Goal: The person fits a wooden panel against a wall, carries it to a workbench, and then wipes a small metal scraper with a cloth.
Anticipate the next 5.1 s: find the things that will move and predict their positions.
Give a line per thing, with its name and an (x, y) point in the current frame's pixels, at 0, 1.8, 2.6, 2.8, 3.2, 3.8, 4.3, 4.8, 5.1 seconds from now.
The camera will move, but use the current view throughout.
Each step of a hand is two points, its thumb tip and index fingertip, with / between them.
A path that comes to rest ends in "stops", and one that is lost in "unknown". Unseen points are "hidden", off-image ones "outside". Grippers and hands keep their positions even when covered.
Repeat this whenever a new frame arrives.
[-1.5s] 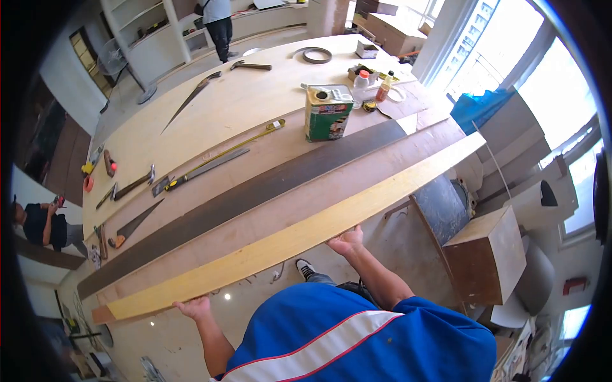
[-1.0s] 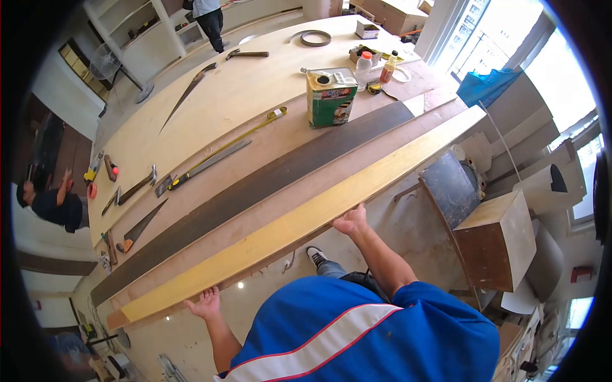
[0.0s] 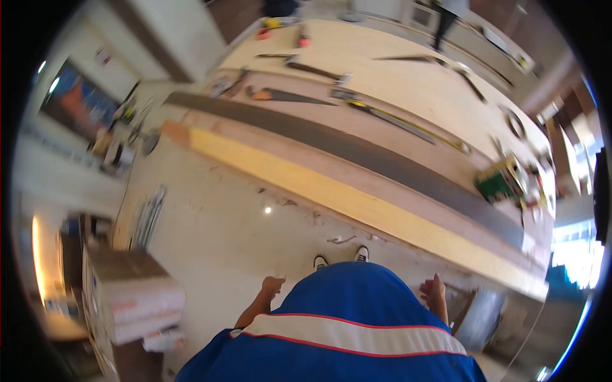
left hand: (285, 280)/(281, 285) (279, 327)/(280, 331) (296, 321)/(298, 326) (304, 329)/(308, 336) (324, 338)/(325, 345) (312, 334)/(314, 341) (306, 331)/(305, 334) (272, 320)/(274, 323) (243, 308)/(244, 312)
right hand: (435, 274)/(424, 279) (353, 212)/(360, 181) (330, 205)/(326, 167) (326, 206)/(321, 167) (316, 214)/(311, 172) (326, 200)/(338, 165) (340, 143)/(314, 156) (247, 129)/(232, 147) (218, 122)/(217, 132)

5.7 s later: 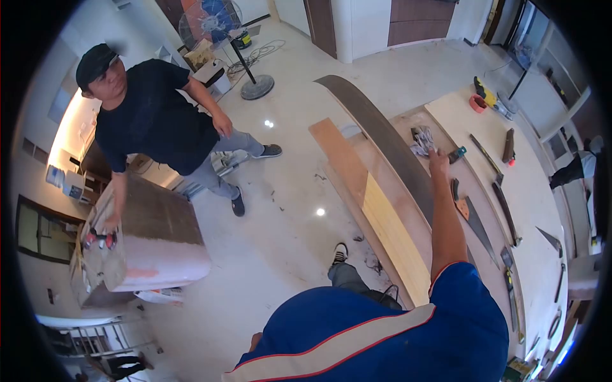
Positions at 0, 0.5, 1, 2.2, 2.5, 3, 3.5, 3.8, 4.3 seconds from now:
crumpled grey cloth rag: (422, 140) (423, 149) (372, 133) (359, 196) (346, 305) (339, 300) (351, 265) (327, 296) (356, 229)
left hand: (268, 332)/(260, 331) (251, 262)/(247, 264) (342, 150)/(348, 115) (374, 159)/(381, 180) (347, 267)/(365, 272) (342, 300)/(351, 292) (378, 238)/(369, 253) (354, 264)/(355, 275) (319, 141)/(357, 166)
right hand: (429, 149)/(436, 149) (434, 145)/(436, 139) (373, 139)/(378, 122) (264, 234)/(359, 217) (285, 292)/(376, 262) (369, 344)/(388, 302) (256, 301)/(341, 304) (296, 333)/(391, 313) (231, 311)/(299, 287)

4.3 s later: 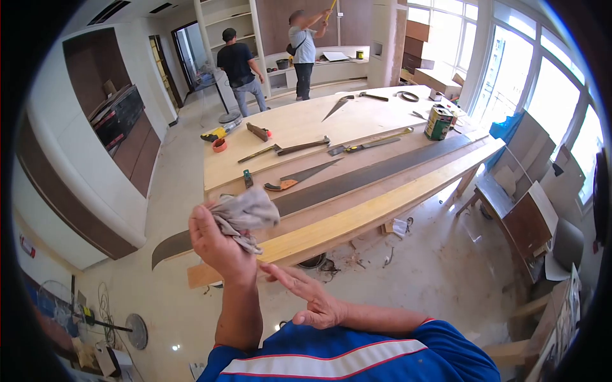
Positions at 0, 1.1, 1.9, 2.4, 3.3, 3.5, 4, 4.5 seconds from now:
crumpled grey cloth rag: (244, 216) (327, 259) (276, 254) (284, 247) (341, 227) (346, 230) (369, 271) (335, 262)
left hand: (199, 212)/(216, 206) (338, 275)/(328, 248) (284, 249)/(275, 238) (286, 247)/(282, 243) (353, 292)/(350, 245) (351, 292)/(350, 255) (261, 239)/(262, 239) (221, 209)/(215, 210)
right hand: (296, 316)/(276, 261) (341, 251)/(313, 242) (297, 332)/(300, 247) (343, 257)/(308, 228) (341, 237)/(347, 216) (353, 233)/(355, 216) (375, 251)/(374, 258) (342, 248)/(342, 252)

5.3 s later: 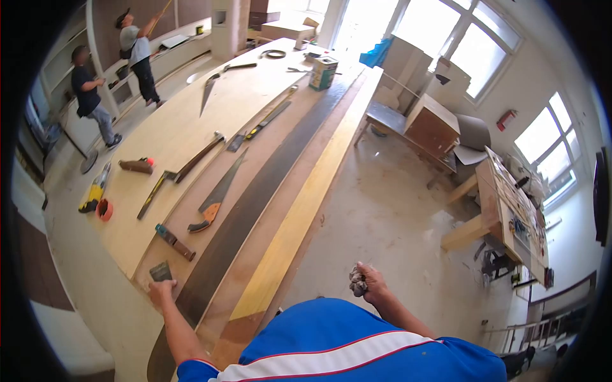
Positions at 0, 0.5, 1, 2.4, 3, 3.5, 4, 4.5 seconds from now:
crumpled grey cloth rag: (359, 281) (365, 289) (364, 285) (326, 264) (304, 256) (276, 263) (257, 272) (246, 241)
small flat metal scraper: (161, 273) (160, 274) (158, 276) (337, 239) (349, 232) (286, 244) (235, 243) (232, 230)
left hand: (172, 285)/(158, 288) (175, 285)/(158, 290) (169, 288)/(153, 289) (340, 273)/(315, 240) (312, 257)/(303, 240) (281, 265)/(269, 246) (264, 275)/(242, 258) (251, 245)/(236, 236)
right hand: (360, 263)/(359, 269) (366, 272)/(366, 279) (364, 272)/(362, 282) (344, 237)/(321, 238) (341, 253)/(337, 231) (322, 226)/(268, 236) (250, 230)/(220, 235) (250, 220)/(218, 230)

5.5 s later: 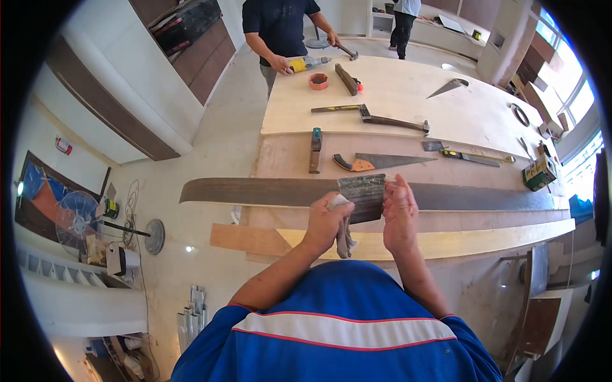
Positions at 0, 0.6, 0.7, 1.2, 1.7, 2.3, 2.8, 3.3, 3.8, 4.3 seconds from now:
crumpled grey cloth rag: (342, 229) (321, 265) (315, 273) (282, 306) (282, 295) (293, 294) (295, 303) (291, 309) stops
small flat metal scraper: (362, 198) (336, 228) (325, 234) (283, 281) (287, 272) (295, 273) (297, 279) (290, 286) stops
left hand: (350, 207)/(348, 204) (333, 241)/(335, 232) (334, 257)/(334, 241) (284, 288)/(286, 283) (282, 277)/(284, 272) (291, 280)/(295, 274) (296, 285)/(302, 281) (289, 290)/(296, 292) stops
right hand: (401, 190)/(397, 174) (360, 232)/(353, 228) (346, 240)/(340, 237) (296, 290)/(294, 286) (294, 278)/(294, 275) (301, 281)/(303, 280) (306, 283)/(304, 283) (297, 288)/(298, 290) (288, 282)/(294, 287) (293, 287)/(293, 291)

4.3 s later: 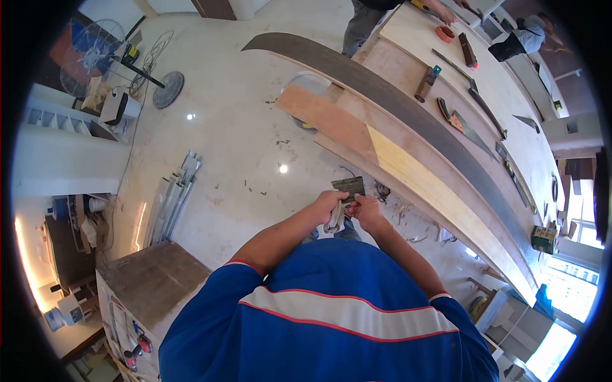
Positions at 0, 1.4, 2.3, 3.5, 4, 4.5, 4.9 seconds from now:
crumpled grey cloth rag: (336, 217) (372, 230) (377, 227) (401, 369) (385, 381) (366, 367) (395, 368)
small flat metal scraper: (349, 187) (407, 194) (386, 221) (386, 380) stops
left hand: (348, 193)/(352, 198) (397, 199)/(401, 210) (373, 235)/(379, 220) (396, 370)/(399, 369) (386, 379)/(391, 380) (388, 368)/(393, 368) (393, 369)/(398, 369)
right hand: (356, 193)/(354, 199) (418, 214)/(429, 162) (417, 214)/(384, 195) outside/(402, 372) stops

